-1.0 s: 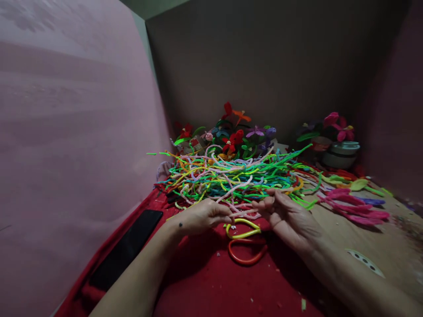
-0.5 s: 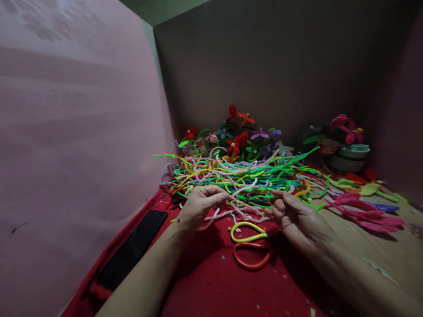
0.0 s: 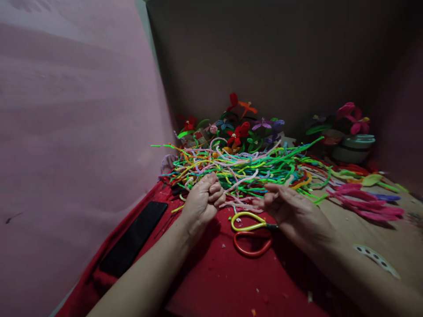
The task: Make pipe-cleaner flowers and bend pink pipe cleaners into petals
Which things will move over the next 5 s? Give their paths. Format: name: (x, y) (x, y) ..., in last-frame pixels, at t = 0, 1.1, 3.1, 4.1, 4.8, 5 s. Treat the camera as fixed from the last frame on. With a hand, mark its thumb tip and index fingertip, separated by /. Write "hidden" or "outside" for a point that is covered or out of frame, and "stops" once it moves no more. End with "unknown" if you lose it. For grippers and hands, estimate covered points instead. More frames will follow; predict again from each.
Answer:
pale pink pipe cleaner: (243, 203) (259, 199) (263, 210) (275, 196) (267, 200) (271, 203)
left hand: (217, 174)/(212, 183) (214, 177)/(214, 177) (197, 268)/(201, 277) (206, 196)/(209, 199) (221, 181)/(224, 179) (219, 176)/(223, 173)
right hand: (278, 189)/(269, 188) (290, 180)/(288, 178) (297, 180)/(294, 178) (273, 192)/(268, 184) (277, 188)/(270, 186) (286, 182)/(280, 183)

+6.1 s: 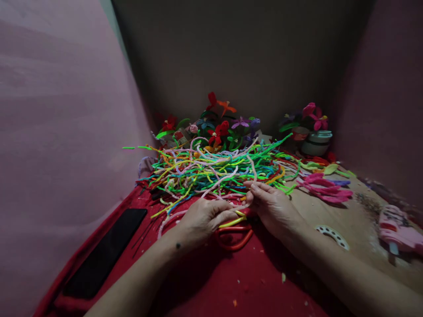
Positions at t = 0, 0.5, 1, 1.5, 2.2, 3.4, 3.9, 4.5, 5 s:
pale pink pipe cleaner: (247, 204) (234, 208) (233, 187) (222, 189) (220, 188) (223, 190) (222, 189) (229, 194) (229, 196)
left hand: (237, 214)/(241, 217) (226, 206)/(228, 209) (195, 174)/(193, 174) (235, 197)/(234, 210) (227, 191)/(228, 199) (235, 200)/(233, 206) (229, 196)/(225, 202) (236, 201)/(234, 207) (231, 201)/(238, 203)
right hand: (250, 187)/(246, 185) (229, 213)/(237, 228) (237, 205)/(235, 216) (232, 214)/(235, 230) (231, 217)/(225, 219) (234, 209)/(229, 217) (230, 214)/(223, 221) (234, 210)/(238, 226) (236, 206)/(236, 217)

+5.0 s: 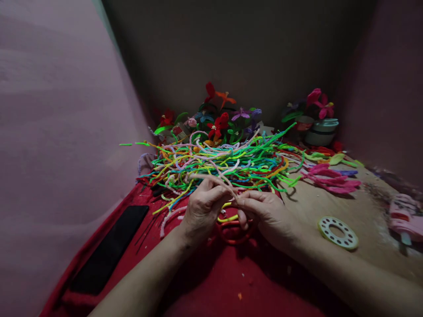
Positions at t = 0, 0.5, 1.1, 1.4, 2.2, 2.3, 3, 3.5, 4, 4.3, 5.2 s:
pale pink pipe cleaner: (230, 190) (230, 206) (232, 208) (238, 196) (226, 189) (225, 190) (231, 203) (233, 203) (257, 178) (263, 172) (256, 183)
scissors with yellow and red handles: (233, 225) (233, 225) (233, 225) (233, 225) (233, 225) (233, 225) (233, 225) (233, 225) (242, 222) (246, 221) (225, 198)
left hand: (232, 195)/(239, 197) (235, 213)/(235, 218) (236, 207)/(237, 207) (240, 206)/(234, 215) (230, 196)/(222, 204) (230, 196)/(222, 205) (233, 200)/(227, 209) (230, 197)/(225, 205) unknown
right hand: (238, 200)/(238, 211) (239, 217)/(240, 230) (237, 207)/(244, 223) (242, 214)/(243, 227) (231, 200)/(235, 215) (235, 201)/(232, 209) (232, 208)/(229, 210) (237, 209)/(240, 209) (260, 182)/(260, 179) (266, 175)/(266, 172) (258, 183)/(256, 185)

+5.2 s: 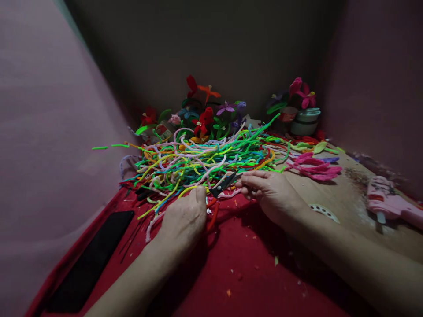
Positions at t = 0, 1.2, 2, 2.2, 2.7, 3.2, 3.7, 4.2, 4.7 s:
pale pink pipe cleaner: (240, 178) (240, 178) (225, 180) (219, 196) (226, 211) (220, 218) (226, 226) (226, 227) (228, 209)
scissors with yellow and red handles: (211, 195) (215, 197) (215, 237) stops
left hand: (198, 203)/(201, 201) (208, 206)/(209, 208) (208, 195)/(211, 187) (215, 197)/(217, 197) (220, 205)/(221, 213) (223, 202)/(222, 207) (226, 203)/(222, 207) (226, 205)/(226, 209) (224, 200)/(221, 206)
right hand: (242, 178)/(241, 179) (238, 183)/(239, 182) (236, 184)/(232, 180) (225, 199)/(219, 191) (222, 211)/(223, 221) (221, 211)/(224, 227) (217, 221)/(219, 228) (217, 221)/(219, 229) (221, 209)/(227, 217)

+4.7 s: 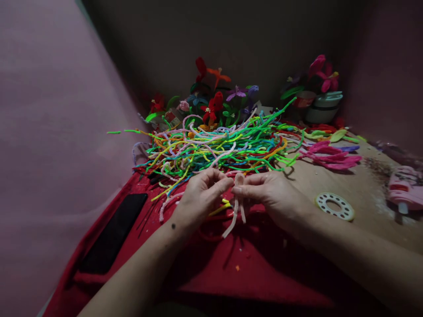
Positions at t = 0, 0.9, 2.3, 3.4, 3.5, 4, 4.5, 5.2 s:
pale pink pipe cleaner: (239, 192) (247, 179) (239, 192) (239, 182) (241, 183) (242, 182) (236, 184) (244, 183)
left hand: (235, 184)/(231, 190) (255, 199)/(242, 211) (240, 195)/(238, 204) (234, 191)/(240, 190) (235, 194)/(242, 193) (244, 188)/(243, 196) (245, 191)/(232, 188) (247, 199)/(246, 188)
right hand: (232, 192)/(237, 200) (243, 177)/(246, 186) (235, 188)/(239, 197) (239, 184)/(243, 193) (240, 184)/(241, 192) (239, 183)/(240, 194) (236, 186)/(236, 194) (242, 173)/(245, 188)

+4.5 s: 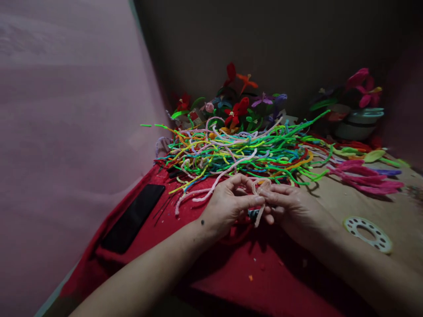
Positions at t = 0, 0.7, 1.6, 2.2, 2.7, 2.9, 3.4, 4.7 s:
pale pink pipe cleaner: (260, 190) (268, 190) (267, 190) (259, 185) (260, 181) (260, 182) (262, 184) (261, 189)
left hand: (271, 199)/(255, 194) (269, 207)/(267, 195) (269, 198)/(270, 208) (261, 190)/(258, 197) (257, 195)/(257, 194) (259, 194)/(260, 189) (260, 195)/(262, 197) (263, 201)/(258, 210)
right hand: (260, 192)/(258, 200) (268, 180)/(268, 195) (265, 184)/(264, 191) (254, 198)/(260, 205) (266, 187)/(268, 190) (260, 193)/(263, 196) (264, 185)/(260, 184) (266, 185)/(263, 198)

